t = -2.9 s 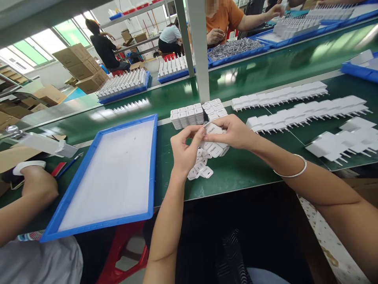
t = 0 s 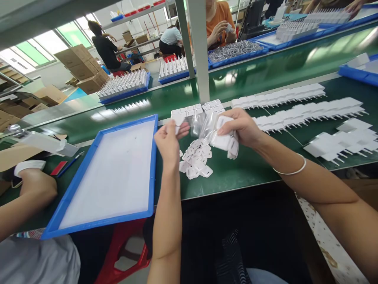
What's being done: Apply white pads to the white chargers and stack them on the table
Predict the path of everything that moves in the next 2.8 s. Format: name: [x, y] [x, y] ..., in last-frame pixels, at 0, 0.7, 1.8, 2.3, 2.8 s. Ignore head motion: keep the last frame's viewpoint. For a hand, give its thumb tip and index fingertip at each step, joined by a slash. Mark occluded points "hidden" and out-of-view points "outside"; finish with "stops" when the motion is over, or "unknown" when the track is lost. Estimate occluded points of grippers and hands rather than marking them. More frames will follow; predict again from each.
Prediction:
bundle of white chargers with clear film: [223, 134] [220, 123] [213, 132] stops
small white pad: hidden [198, 148] [201, 129] [205, 130] [206, 131]
left hand: [177, 118]/[185, 126] [204, 157]/[205, 153] [209, 134]/[206, 117] [209, 136]/[208, 122] [209, 134]/[209, 127]
right hand: [217, 133]/[226, 132] [215, 118]/[223, 119] [206, 131]/[204, 129] [210, 128]/[209, 130] [210, 129]/[212, 130]

